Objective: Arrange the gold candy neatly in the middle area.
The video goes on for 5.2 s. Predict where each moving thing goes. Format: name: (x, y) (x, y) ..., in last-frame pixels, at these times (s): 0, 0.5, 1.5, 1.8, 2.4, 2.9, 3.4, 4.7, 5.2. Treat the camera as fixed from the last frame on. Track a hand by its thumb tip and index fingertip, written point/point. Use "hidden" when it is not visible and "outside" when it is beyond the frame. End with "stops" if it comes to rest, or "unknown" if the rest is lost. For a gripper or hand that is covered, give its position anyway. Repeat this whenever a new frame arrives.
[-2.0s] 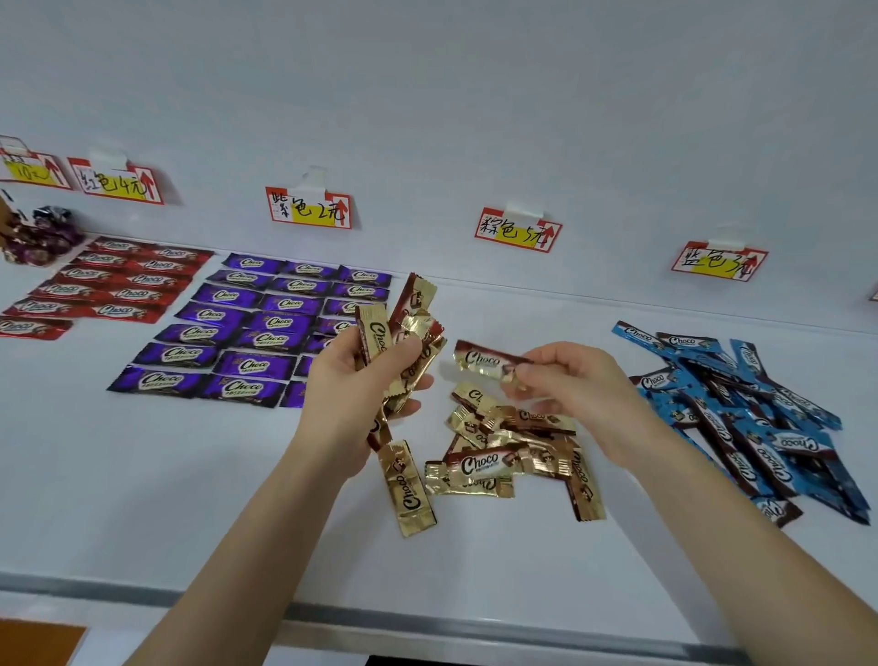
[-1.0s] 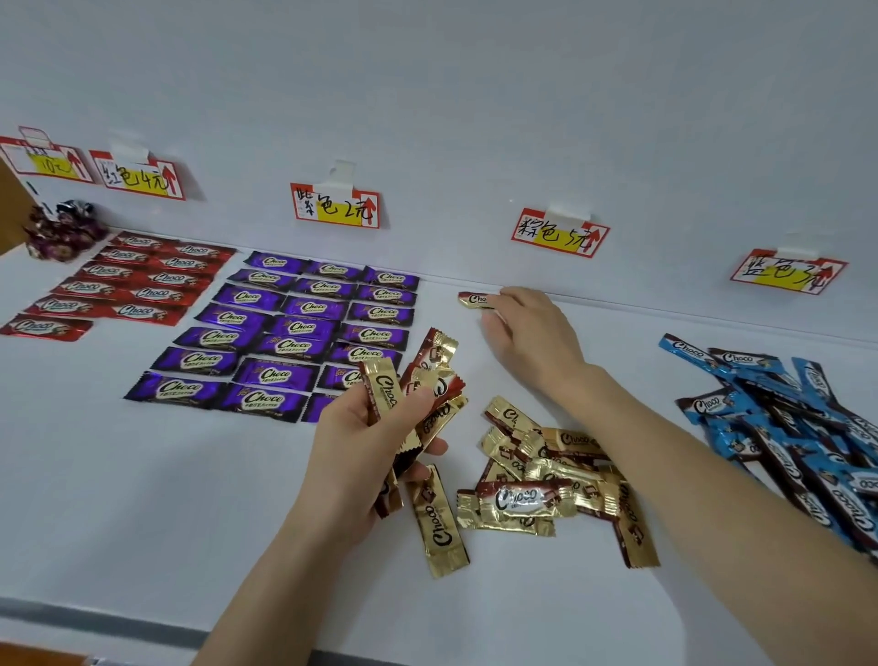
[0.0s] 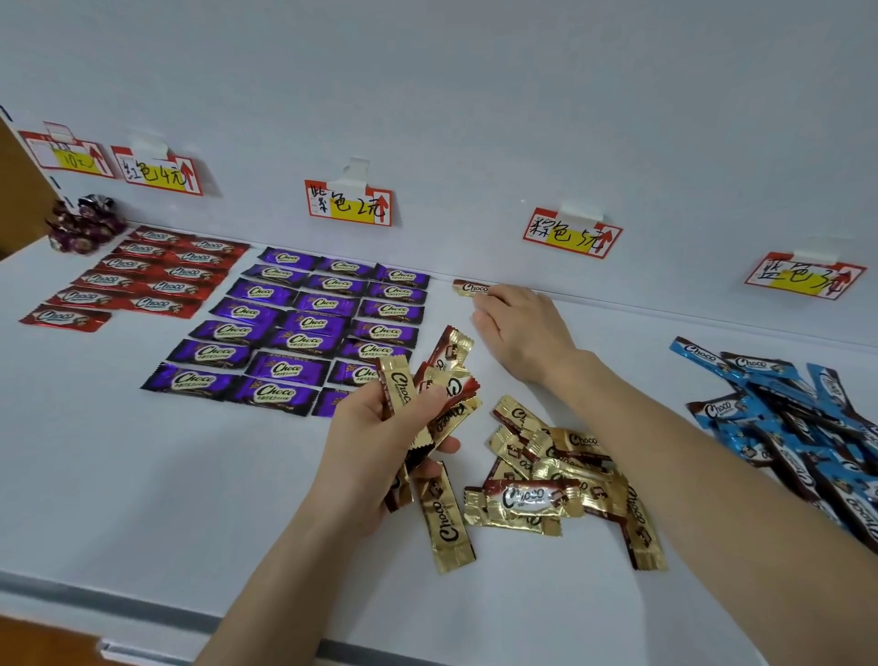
gold Choco candy bar: hidden (486, 353) (549, 318) (541, 305) (528, 297) (536, 299) stops
gold Choco candy bar: hidden hidden hidden hidden hidden (534, 335) (599, 364) (597, 308) (597, 310)
bunch of gold candy bars: (425, 401) (447, 409) (468, 359) (462, 361) (465, 362) (479, 366) (491, 358) (484, 372) (489, 376)
left hand: (442, 382)/(444, 393) (477, 385)/(480, 389) (491, 351)/(486, 334) (482, 348)/(481, 339) (481, 359)/(484, 343) (511, 350)/(507, 323) (516, 337)/(515, 316) (504, 348)/(505, 335) (513, 368)/(514, 344)
right hand: (481, 307)/(475, 308) (491, 329)/(484, 343) (574, 307)/(584, 286) (545, 310)/(539, 319) (536, 306)/(528, 300) (535, 308)/(535, 311) (587, 326)/(568, 316) (590, 320)/(581, 327) (600, 310)/(599, 290)

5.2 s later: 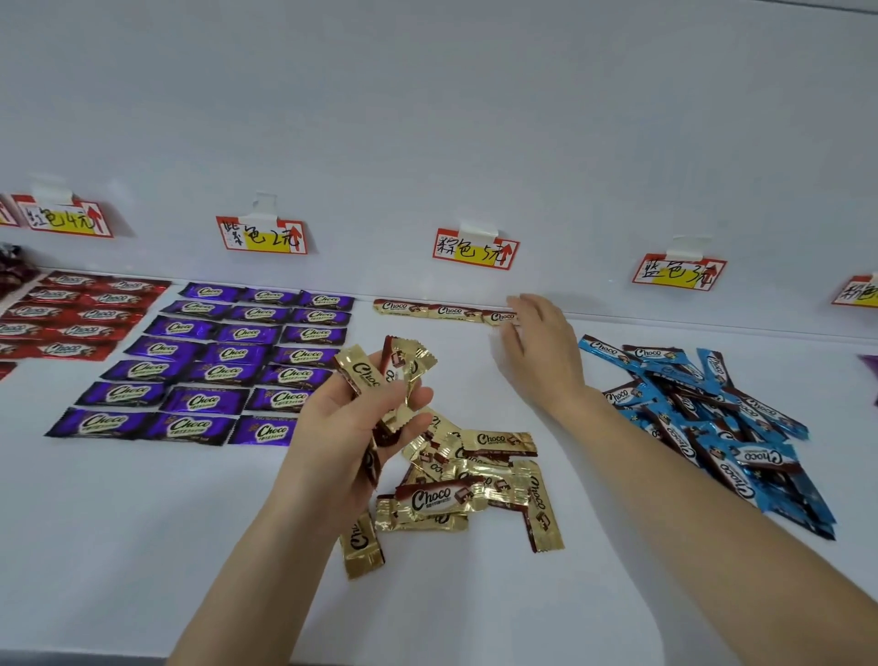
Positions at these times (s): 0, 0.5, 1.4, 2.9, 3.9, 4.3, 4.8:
gold Choco candy bar: hidden (417, 396) (412, 401) (392, 325) stops
gold Choco candy bar: hidden hidden hidden hidden hidden (344, 366) (431, 359)
bunch of gold candy bars: (384, 389) (383, 474) (354, 413) (298, 404) (298, 407) (322, 419) (358, 429)
left hand: (406, 379)/(406, 356) (447, 437)/(436, 400) (375, 387)/(374, 357) (302, 379)/(299, 358) (305, 383)/(301, 361) (338, 384)/(346, 379) (370, 383)/(385, 385)
right hand: (508, 317)/(508, 299) (403, 382)/(409, 380) (417, 398)/(432, 352) (402, 338)/(401, 345) (404, 334)/(395, 322) (349, 367)/(355, 367) (444, 350)/(441, 323)

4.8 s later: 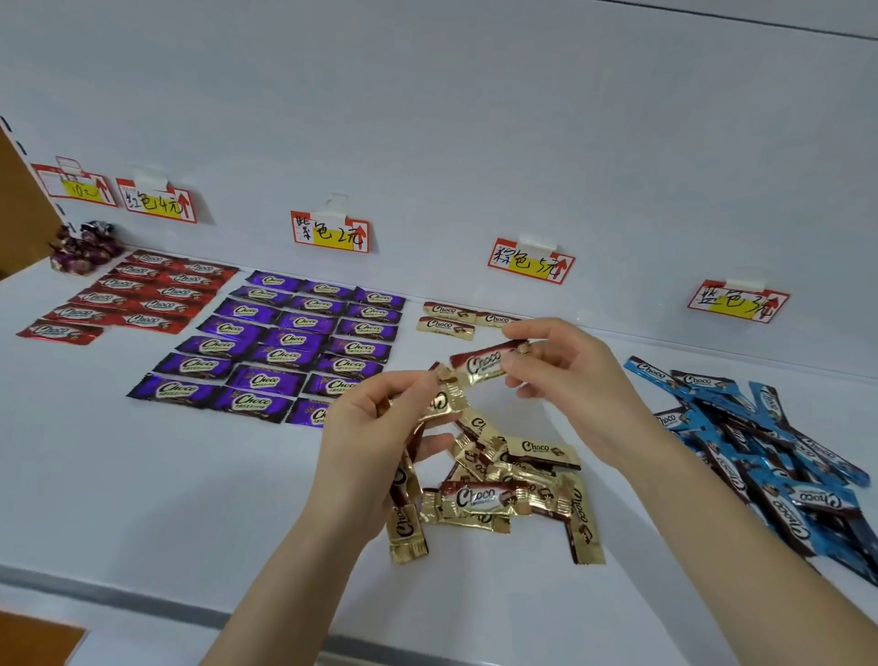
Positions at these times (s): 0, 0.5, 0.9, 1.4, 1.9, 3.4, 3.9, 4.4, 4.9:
gold Choco candy bar: (488, 361) (514, 368) (498, 335) stops
gold Choco candy bar: hidden hidden hidden hidden (453, 386) (562, 357) (557, 347) stops
gold Choco candy bar: hidden hidden hidden hidden (444, 372) (450, 388) (453, 388) (449, 389) (474, 379)
bunch of gold candy bars: (418, 419) (414, 414) (408, 409) (409, 409) (419, 416) (437, 435) (439, 434) (437, 435) (442, 442)
left hand: (433, 377)/(448, 380) (429, 393)/(435, 377) (423, 391)/(430, 371) (421, 395)/(428, 369) (461, 391)/(445, 362) (452, 397)/(465, 386) (454, 400)/(467, 387) (451, 400)/(463, 386) (472, 409)/(473, 390)
right hand: (500, 354)/(501, 327) (512, 378)/(508, 365) (498, 349)/(493, 347) (499, 347)/(491, 350) (464, 386)/(464, 391) (564, 366)/(557, 365) (557, 362)/(549, 364) (555, 361)/(548, 361) (550, 336)/(545, 334)

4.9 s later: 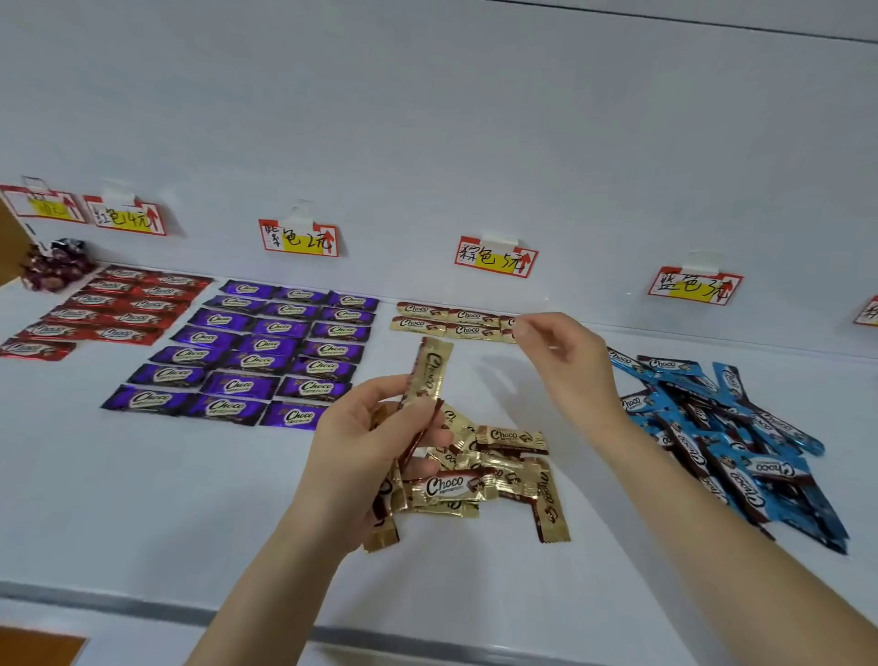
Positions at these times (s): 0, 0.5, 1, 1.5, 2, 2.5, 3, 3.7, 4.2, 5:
gold Choco candy bar: (429, 369) (430, 371) (431, 348) (432, 367) (414, 338) stops
gold Choco candy bar: hidden hidden hidden (351, 449) (350, 434) (351, 434) (352, 430) (393, 398) (484, 375) (470, 350)
gold Choco candy bar: hidden hidden hidden hidden (341, 391) (343, 394) (344, 392) (378, 367) (373, 405) (369, 410)
bunch of gold candy bars: (405, 433) (374, 442) (360, 424) (341, 423) (339, 418) (340, 419) (341, 419) (368, 392) hidden hidden
left hand: (432, 399)/(434, 382) (395, 368)/(419, 375) (397, 388)/(384, 348) (339, 395)/(344, 378) (331, 388)/(343, 385) (333, 392)/(343, 388) (336, 403)/(343, 383) (382, 384)/(380, 381) (371, 391)/(379, 378) (369, 404)/(377, 387)
right hand: (511, 327)/(505, 325) (441, 368)/(437, 337) (427, 344)/(417, 331) (436, 352)/(438, 346) (416, 351)/(419, 359) (416, 354)/(415, 361) (417, 351)/(414, 359) (392, 404)/(389, 394) (488, 364)/(495, 368) (472, 356)/(469, 365)

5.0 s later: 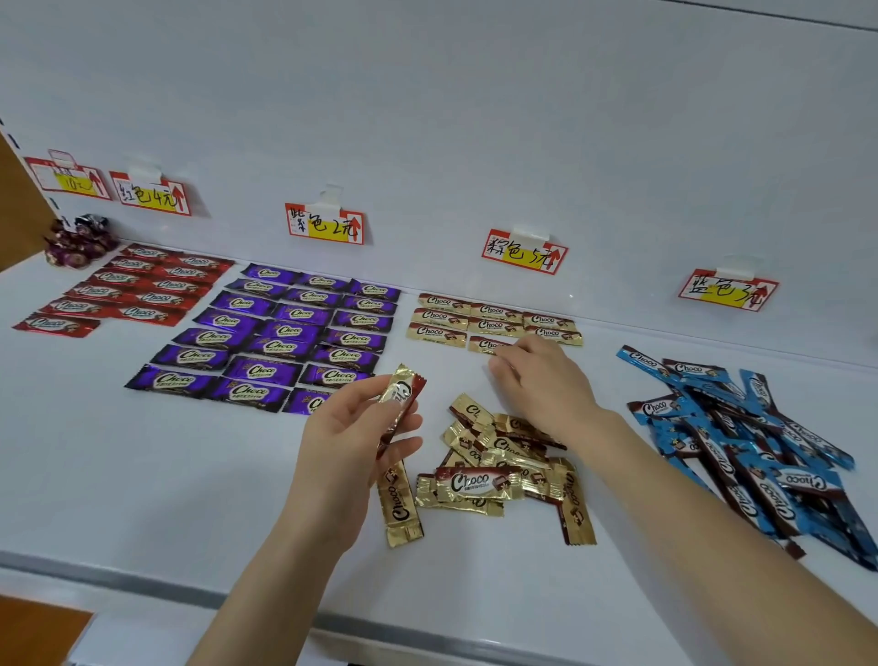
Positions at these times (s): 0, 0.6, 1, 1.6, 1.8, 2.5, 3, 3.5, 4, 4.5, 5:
gold Choco candy bar: (397, 402) (397, 400) (446, 380) (583, 374) (582, 381) (557, 364) (554, 357) stops
pile of gold candy bars: (491, 460) (491, 460) (491, 460) (491, 460) (501, 458) (492, 472) (480, 456) (483, 457) (481, 454) (479, 452) (414, 406)
left hand: (397, 397)/(405, 379) (400, 401)/(399, 376) (444, 393)/(438, 394) (454, 459)/(410, 441) (504, 472)/(420, 442) (532, 465)/(503, 419) (503, 455)/(477, 416) (511, 454)/(477, 405) (527, 443)/(462, 417) (514, 433)/(468, 418) (431, 346)/(413, 373)
right hand: (497, 352)/(492, 360) (496, 347)/(491, 352) (473, 347)/(468, 335) (574, 369)/(574, 364) (583, 376)/(583, 367) (566, 355)/(557, 348) (557, 365)/(551, 366) (556, 364)/(548, 365) (554, 364)/(547, 363) (562, 361)/(554, 350) (506, 432)/(500, 441)

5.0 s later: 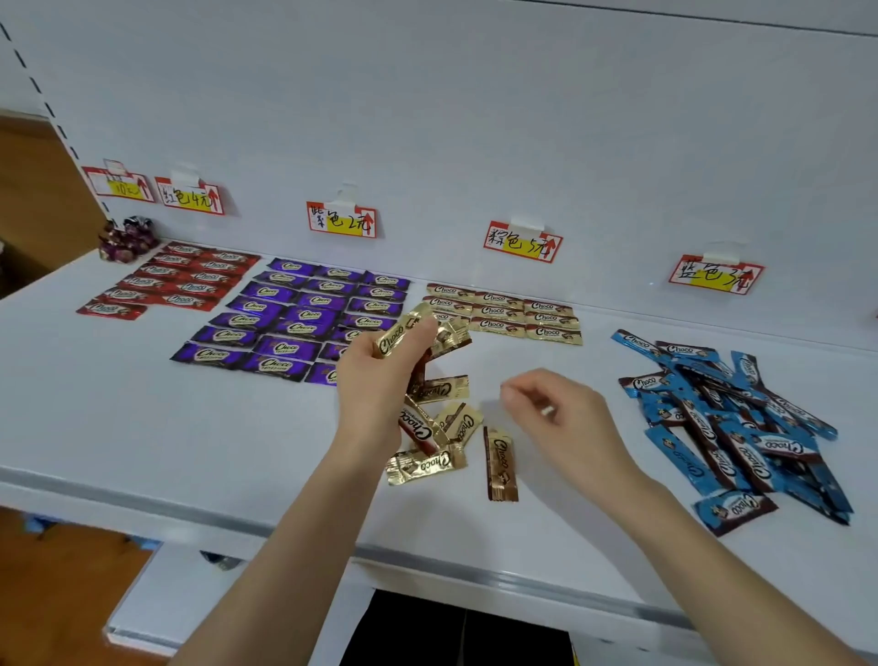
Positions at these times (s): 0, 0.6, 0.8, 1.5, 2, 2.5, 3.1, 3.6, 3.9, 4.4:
gold Choco candy bar: (501, 464) (512, 408) (501, 387) (445, 352) (434, 335) stops
gold Choco candy bar: hidden hidden hidden hidden hidden hidden hidden (435, 396) (467, 357) (506, 361)
pile of gold candy bars: (418, 371) (392, 429) (393, 429) (363, 417) (364, 417) (368, 419) (367, 420) (398, 409) (405, 405) (412, 406)
left hand: (433, 317)/(417, 342) (414, 374)/(391, 396) (416, 380)/(396, 397) (385, 372)/(369, 386) (386, 373)/(371, 386) (387, 375)/(373, 389) (387, 375)/(371, 391) (424, 360)/(415, 373) (422, 348)/(424, 358) (421, 352)/(423, 360)
right hand: (500, 393)/(493, 400) (519, 397)/(504, 403) (505, 388)/(489, 379) (447, 366)/(443, 372) (443, 350)/(438, 348) (442, 347)/(438, 345) (447, 332)/(443, 325) (430, 381)/(428, 378) (490, 351)/(483, 349) (516, 371)/(510, 354)

